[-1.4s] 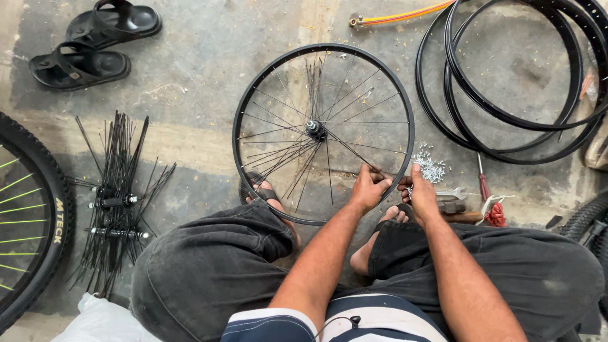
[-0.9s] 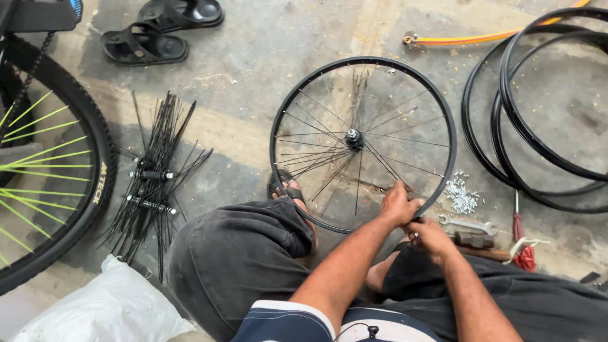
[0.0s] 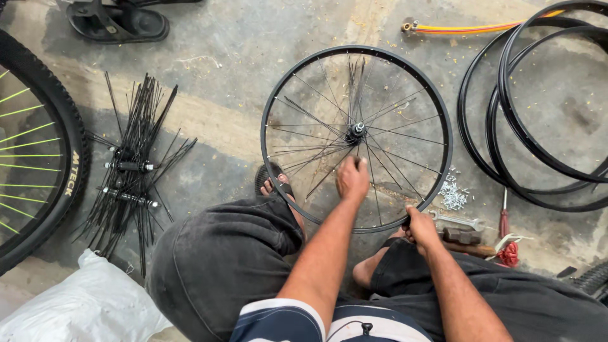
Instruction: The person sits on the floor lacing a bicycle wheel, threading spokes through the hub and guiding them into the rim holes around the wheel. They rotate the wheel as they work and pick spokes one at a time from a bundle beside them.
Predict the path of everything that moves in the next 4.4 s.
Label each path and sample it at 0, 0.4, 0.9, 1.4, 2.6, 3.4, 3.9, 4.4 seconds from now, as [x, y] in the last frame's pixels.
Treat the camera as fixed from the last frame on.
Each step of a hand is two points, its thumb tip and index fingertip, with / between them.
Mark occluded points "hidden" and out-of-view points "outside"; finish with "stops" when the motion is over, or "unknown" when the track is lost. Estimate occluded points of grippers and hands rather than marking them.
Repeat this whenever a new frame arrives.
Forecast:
left hand: [364, 160]/[358, 160] [360, 171]/[340, 156] [368, 185]/[344, 160] [380, 182]/[371, 169] [375, 177]/[370, 165] [339, 134]/[345, 137] [358, 137]/[347, 123] [368, 136]/[354, 125]

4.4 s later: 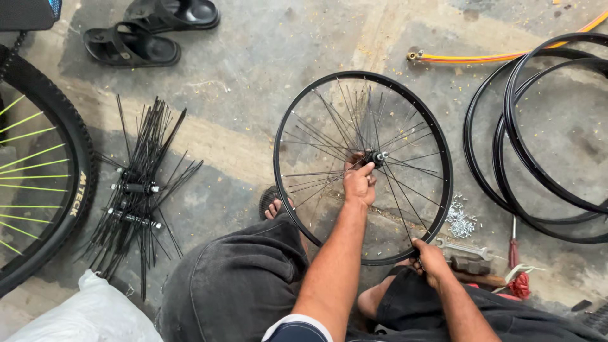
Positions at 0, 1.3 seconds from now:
left hand: [373, 162]/[360, 151] [331, 159]/[335, 161]

